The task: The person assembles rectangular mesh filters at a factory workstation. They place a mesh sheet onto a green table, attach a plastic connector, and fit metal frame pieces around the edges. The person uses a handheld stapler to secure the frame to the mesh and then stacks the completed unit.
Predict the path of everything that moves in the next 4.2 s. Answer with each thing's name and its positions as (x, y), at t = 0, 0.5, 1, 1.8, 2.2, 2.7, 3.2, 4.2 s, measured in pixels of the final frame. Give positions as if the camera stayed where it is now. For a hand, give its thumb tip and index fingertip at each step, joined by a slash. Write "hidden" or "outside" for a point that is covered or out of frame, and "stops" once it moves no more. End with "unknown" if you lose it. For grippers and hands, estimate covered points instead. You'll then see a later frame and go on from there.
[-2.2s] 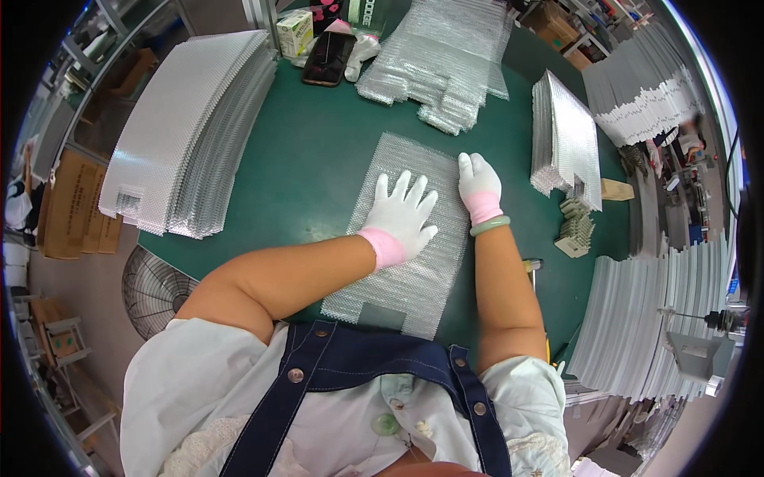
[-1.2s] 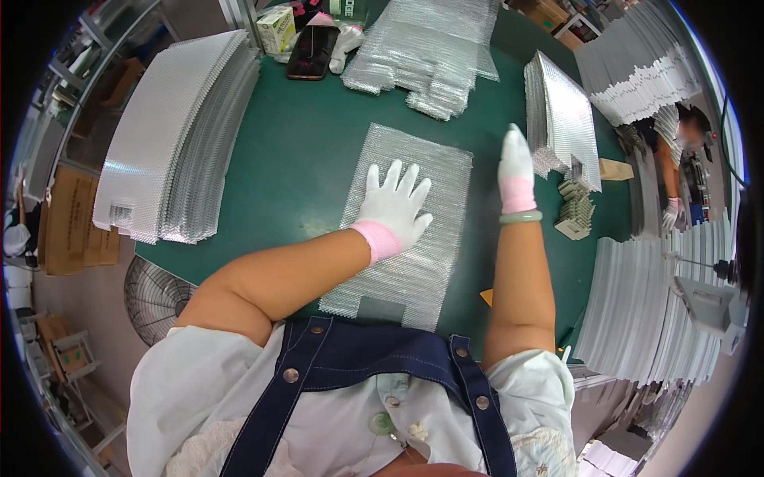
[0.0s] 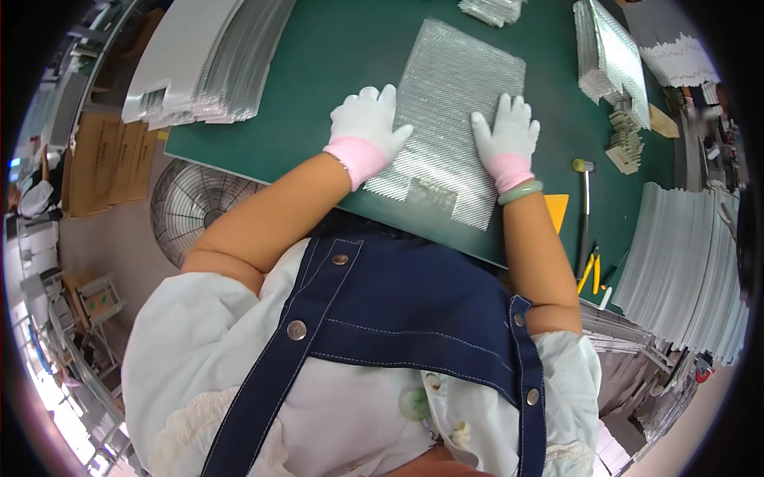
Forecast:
notched silver mesh sheet: (618, 56) (618, 56) (618, 56) (616, 53) (617, 49) (613, 53) (655, 24) (456, 116)
left hand: (406, 126)/(388, 93) (407, 125)/(387, 105) (420, 134)/(424, 89) (426, 160)/(417, 102) unknown
right hand: (474, 116)/(507, 95) (465, 170)/(506, 145) (463, 176)/(503, 144) (602, 62)/(620, 78) (602, 60)/(623, 74) (646, 55)/(657, 70) (656, 126)/(686, 132) (473, 175)/(516, 163)

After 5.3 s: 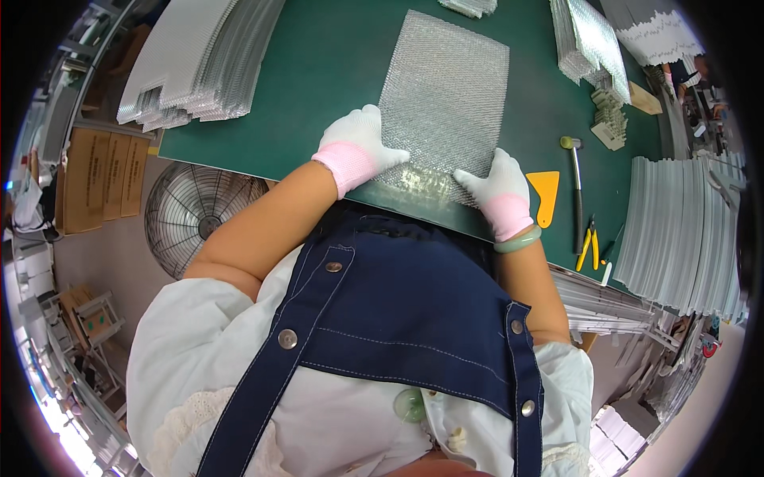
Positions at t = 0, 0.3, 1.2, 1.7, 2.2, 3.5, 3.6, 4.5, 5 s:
notched silver mesh sheet: (442, 110) (439, 111) (436, 105) (437, 107) (450, 104) (432, 133) (433, 132) (434, 131) (442, 136)
gray-green plastic connector: hidden hidden hidden (596, 142) (591, 144) (412, 229) (413, 228) (417, 229) (426, 229)
left hand: (403, 155)/(370, 130) (398, 162)/(368, 134) (390, 214)/(389, 174) (381, 220)/(389, 173) (395, 216)/(398, 175) (384, 198)/(406, 200) (383, 197)/(406, 199) (394, 215)/(400, 220) (401, 217)/(403, 228)
right hand: (458, 172)/(494, 160) (459, 179)/(496, 160) (461, 197)/(476, 179) (598, 154)/(596, 143) (589, 138)/(592, 150) (427, 231)/(417, 221) (426, 229)/(417, 218) (462, 219)/(439, 218) (461, 223)/(447, 222)

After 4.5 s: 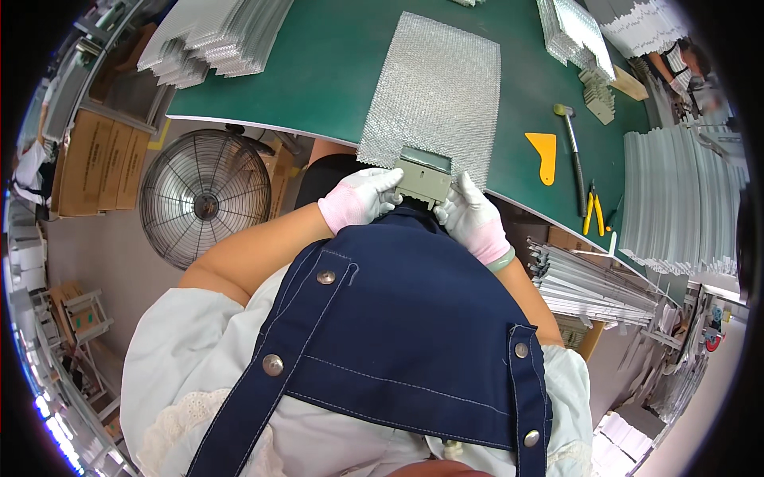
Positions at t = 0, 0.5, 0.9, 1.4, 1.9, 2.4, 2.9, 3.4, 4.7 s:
notched silver mesh sheet: (436, 93) (444, 97) (446, 100) (447, 93) (444, 94) (443, 95) (448, 95) (446, 107) (451, 118)
gray-green plastic connector: (423, 182) (432, 183) (434, 182) (440, 168) (437, 170) (439, 171) (441, 168) (449, 182) (453, 192)
left hand: (399, 170)/(404, 179) (407, 169)/(407, 186) (438, 128)/(450, 102) (438, 139)/(459, 115) (405, 56)/(393, 51) (406, 56)/(405, 54) (443, 108)/(448, 77) (450, 152)/(464, 116) (465, 164)/(479, 127)
right hand: (467, 173)/(444, 175) (466, 179)/(451, 184) (434, 197)/(419, 209) (439, 171)/(430, 187) (494, 171)/(488, 177) (482, 99)/(499, 92) (492, 109)/(512, 106) (456, 174)/(430, 180) (451, 184)/(435, 183)

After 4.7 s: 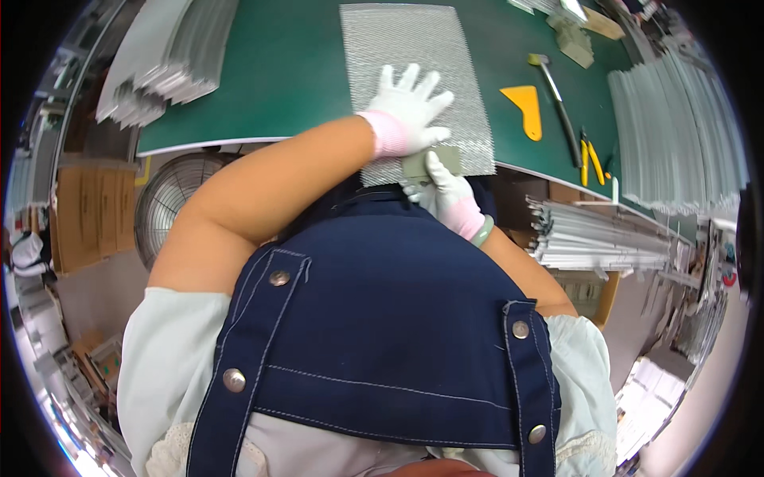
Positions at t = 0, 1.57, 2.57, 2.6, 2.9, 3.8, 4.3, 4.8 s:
notched silver mesh sheet: (413, 88) (419, 55) stops
gray-green plastic connector: (431, 163) (430, 118) stops
bendable metal frame strip: hidden (470, 215) (413, 214) (413, 213) (421, 158) (403, 213) (401, 206) (397, 202)
left hand: (438, 131)/(445, 90) (500, 203)/(513, 190) (356, 108)/(342, 75) (354, 123)/(341, 92) (362, 102)/(348, 87) (344, 159)/(345, 168) (342, 162)/(344, 170) (347, 155)/(350, 158)
right hand: (427, 156)/(411, 158) (533, 211)/(526, 186) (487, 177)/(517, 129) (487, 173)/(509, 132) (493, 109)/(499, 107) (477, 176)/(472, 173) (470, 181)/(469, 187) (467, 183)/(464, 191)

